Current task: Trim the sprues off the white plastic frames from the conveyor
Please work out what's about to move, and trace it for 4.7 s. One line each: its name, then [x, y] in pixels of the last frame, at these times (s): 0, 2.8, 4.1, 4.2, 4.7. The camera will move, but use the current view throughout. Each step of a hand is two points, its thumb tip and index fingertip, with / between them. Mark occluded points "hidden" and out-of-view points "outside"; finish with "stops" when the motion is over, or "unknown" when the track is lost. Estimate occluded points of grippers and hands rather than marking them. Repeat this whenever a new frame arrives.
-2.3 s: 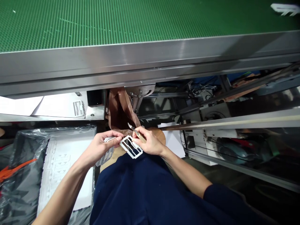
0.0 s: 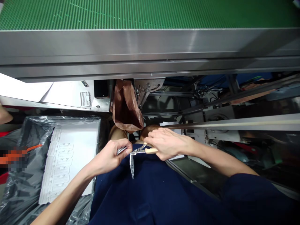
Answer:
cutting nippers with tan handles: [143, 149] [222, 86] [159, 118] [153, 126] [144, 129]
white plastic frame: hidden [175, 87] [147, 132] [144, 140] [138, 135]
stack of white plastic frames: [121, 151] hidden [123, 145] [121, 144] [115, 148]
right hand: [152, 151]/[152, 145] [202, 92]/[202, 95] [158, 122]/[152, 127] [149, 135]/[147, 134] [135, 145]/[142, 130]

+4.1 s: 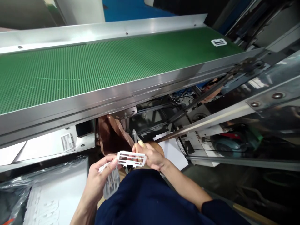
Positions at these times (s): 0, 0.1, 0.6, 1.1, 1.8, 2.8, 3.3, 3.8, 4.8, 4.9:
cutting nippers with tan handles: [139, 141] [135, 151] [129, 156] [140, 144] [135, 153] [132, 162] [127, 168] [127, 174] [132, 177] [132, 177]
white plastic frame: [132, 159] [131, 168] [125, 164] [125, 167] [128, 169] [124, 182] [120, 190] [119, 198] [122, 200] [123, 200]
stack of white plastic frames: [111, 181] [108, 180] [104, 188] [106, 186] [100, 183] [95, 194] [99, 185] [101, 190] [110, 186] [111, 186]
left hand: [118, 159]/[119, 159] [118, 163]/[119, 165] [116, 165]/[118, 163] [115, 164]/[114, 168] [114, 162]/[115, 163] [114, 176]/[114, 176] [114, 179]/[115, 185] [114, 184]/[113, 191] [121, 180]/[117, 188] [122, 180]/[118, 188]
right hand: [138, 146]/[136, 152] [132, 162]/[132, 161] [123, 176]/[128, 158] [134, 155]/[137, 150] [131, 165]/[133, 159] [125, 179]/[129, 171] [122, 188]/[125, 179] [126, 188]/[125, 181] [143, 173]/[141, 169] [144, 172]/[140, 169]

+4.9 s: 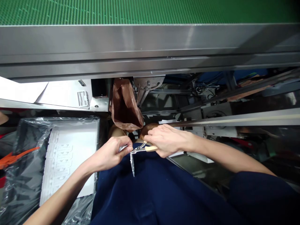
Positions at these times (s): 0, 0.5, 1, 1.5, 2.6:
cutting nippers with tan handles: [142, 148] [145, 147] [138, 142] [144, 132] [145, 132]
white plastic frame: [132, 164] [133, 164] [132, 161] [133, 149] [126, 150]
left hand: [133, 147]/[128, 153] [134, 148]/[131, 153] [133, 145]/[130, 149] [131, 133]/[130, 128] [120, 131]/[132, 133]
right hand: [156, 147]/[152, 143] [156, 147]/[154, 145] [135, 155]/[136, 147] [136, 145]/[141, 138] [149, 137]/[147, 131]

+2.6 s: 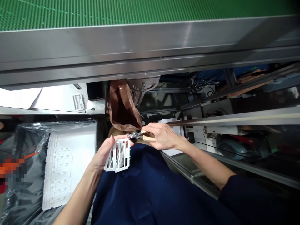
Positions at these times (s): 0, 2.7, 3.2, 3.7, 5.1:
cutting nippers with tan handles: [142, 136] hidden hidden [50, 95] [52, 93]
stack of white plastic frames: [115, 156] hidden outside stops
right hand: [146, 140]/[144, 134] [74, 112]/[74, 109] [85, 116]/[88, 106] [40, 100]/[45, 88] [78, 141]/[75, 143]

